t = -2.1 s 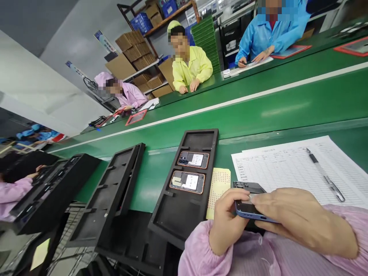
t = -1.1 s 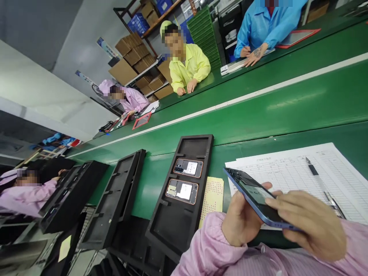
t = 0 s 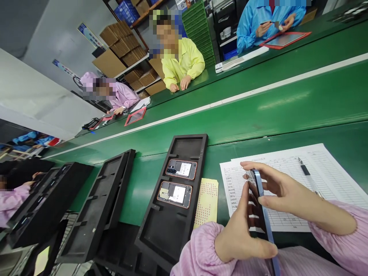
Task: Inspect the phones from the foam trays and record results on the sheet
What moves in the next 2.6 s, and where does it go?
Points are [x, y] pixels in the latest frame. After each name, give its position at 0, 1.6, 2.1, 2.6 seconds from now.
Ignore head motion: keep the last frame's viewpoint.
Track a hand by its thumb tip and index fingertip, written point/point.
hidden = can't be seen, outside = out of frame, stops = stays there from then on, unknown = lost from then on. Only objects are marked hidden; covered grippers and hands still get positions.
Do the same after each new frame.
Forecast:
blue smartphone with screen film: [262, 217] [262, 212] [273, 210] [230, 194]
left hand: [284, 258]/[250, 180] [260, 217]/[257, 205] [251, 186]/[251, 189] [222, 183]/[227, 178]

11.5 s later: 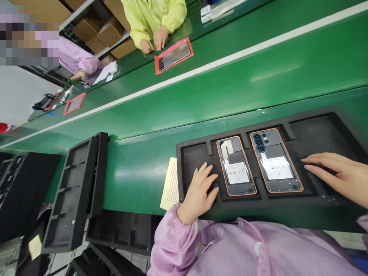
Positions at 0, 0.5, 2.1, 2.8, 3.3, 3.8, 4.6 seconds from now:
black foam tray: [267, 169] [262, 173] stops
beige tape strip: [225, 151] [225, 151] [225, 151] [229, 165] [225, 154] [222, 148] [222, 148]
left hand: [212, 186]/[216, 177] [219, 194]/[228, 190] [237, 187]/[230, 167] [237, 181]/[229, 161] [239, 184]/[229, 162] [250, 184]/[234, 161] [251, 187]/[234, 160]
right hand: [313, 166]/[304, 163] [310, 158]/[302, 160] unknown

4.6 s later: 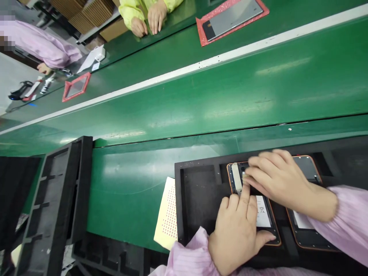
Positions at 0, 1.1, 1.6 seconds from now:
orange-rimmed phone with tape: [255, 204] [255, 204] [263, 217]
orange-rimmed phone with exposed lenses: [313, 207] [313, 207] [334, 223]
beige tape strip: [236, 177] [236, 177] [245, 184]
left hand: [276, 239]/[252, 195] [245, 203]/[235, 197] [276, 213]/[259, 193]
right hand: [251, 173]/[249, 176] outside/[367, 195] [354, 206]/[344, 203]

